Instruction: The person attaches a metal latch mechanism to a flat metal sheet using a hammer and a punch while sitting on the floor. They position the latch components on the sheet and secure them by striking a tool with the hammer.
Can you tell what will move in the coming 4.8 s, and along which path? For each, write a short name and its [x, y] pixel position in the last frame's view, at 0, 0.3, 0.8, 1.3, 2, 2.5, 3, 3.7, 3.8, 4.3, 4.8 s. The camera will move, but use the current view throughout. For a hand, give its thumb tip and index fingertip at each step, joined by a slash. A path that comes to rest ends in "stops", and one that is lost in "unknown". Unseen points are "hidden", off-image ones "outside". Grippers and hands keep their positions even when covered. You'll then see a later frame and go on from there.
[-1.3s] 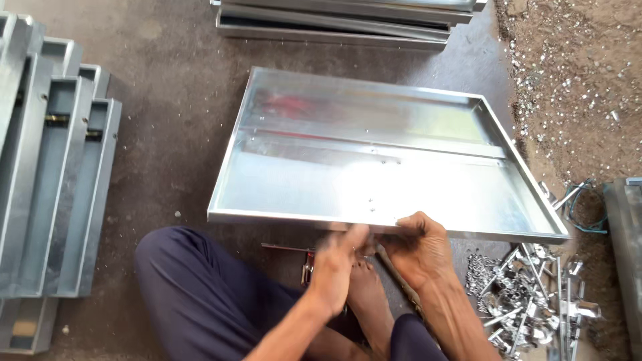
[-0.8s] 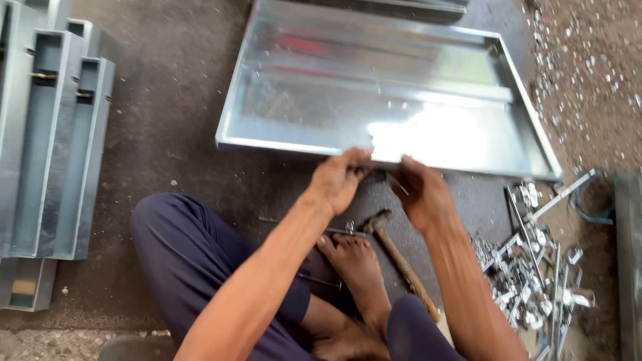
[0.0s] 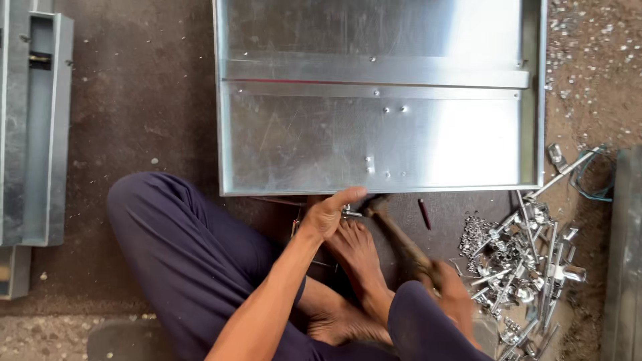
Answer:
shiny sheet metal tray panel: [379, 85] [370, 86] [375, 84] [380, 93] [375, 87] [382, 44] [381, 82] [369, 73] [365, 74] [373, 80] [376, 88]
wooden-handled hammer: [403, 244] [422, 223] [427, 191] [414, 207] [407, 244] [457, 320] [457, 320] [418, 217] [398, 202] [541, 197] [395, 215]
left hand: [356, 193]/[365, 189] [356, 193]/[364, 189] [356, 194]/[358, 185] [353, 188]/[359, 183] [370, 190]/[373, 184] [342, 94]/[344, 105] [348, 189]/[353, 205] [262, 133]/[227, 136] [262, 141]/[241, 132] [261, 145]/[231, 141] [267, 151]/[231, 147]
right hand: [416, 283]/[430, 266] [428, 279]/[427, 266] [412, 241]/[409, 229] [417, 237]/[412, 243] [408, 259]/[425, 242] [328, 182]/[335, 148] [374, 177]/[377, 157] [415, 253]/[412, 249] [420, 244]/[414, 243] [464, 258]/[446, 258] [348, 219]/[356, 209]

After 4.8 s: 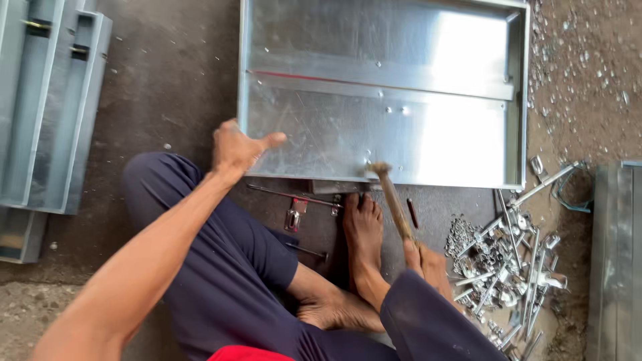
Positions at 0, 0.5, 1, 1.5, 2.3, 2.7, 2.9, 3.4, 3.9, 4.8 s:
shiny sheet metal tray panel: [383, 88] [382, 77] [265, 39] [405, 107] [419, 107] [382, 97] stops
wooden-handled hammer: [395, 206] [400, 214] [438, 246] stops
metal latch bolt with hasp: [296, 203] [296, 203] [296, 203] [296, 203] [236, 193] [252, 135] [230, 99] [243, 80] [372, 77] [348, 64]
left hand: [283, 138]/[251, 134] [269, 150]/[316, 113] outside [238, 135]/[285, 146] [276, 178]/[281, 174] [253, 116]/[252, 107] [240, 86]/[238, 78] [270, 55]/[267, 51] [413, 82]/[418, 86] [369, 64]/[367, 56]
right hand: [351, 209]/[359, 201] [377, 233]/[379, 224] [384, 223]/[384, 213] [380, 238]/[366, 216] [495, 241]/[471, 220] [484, 241]/[464, 241] [486, 199]/[490, 197] [473, 209]/[479, 195] [494, 205]/[498, 208] [377, 51]/[376, 58]

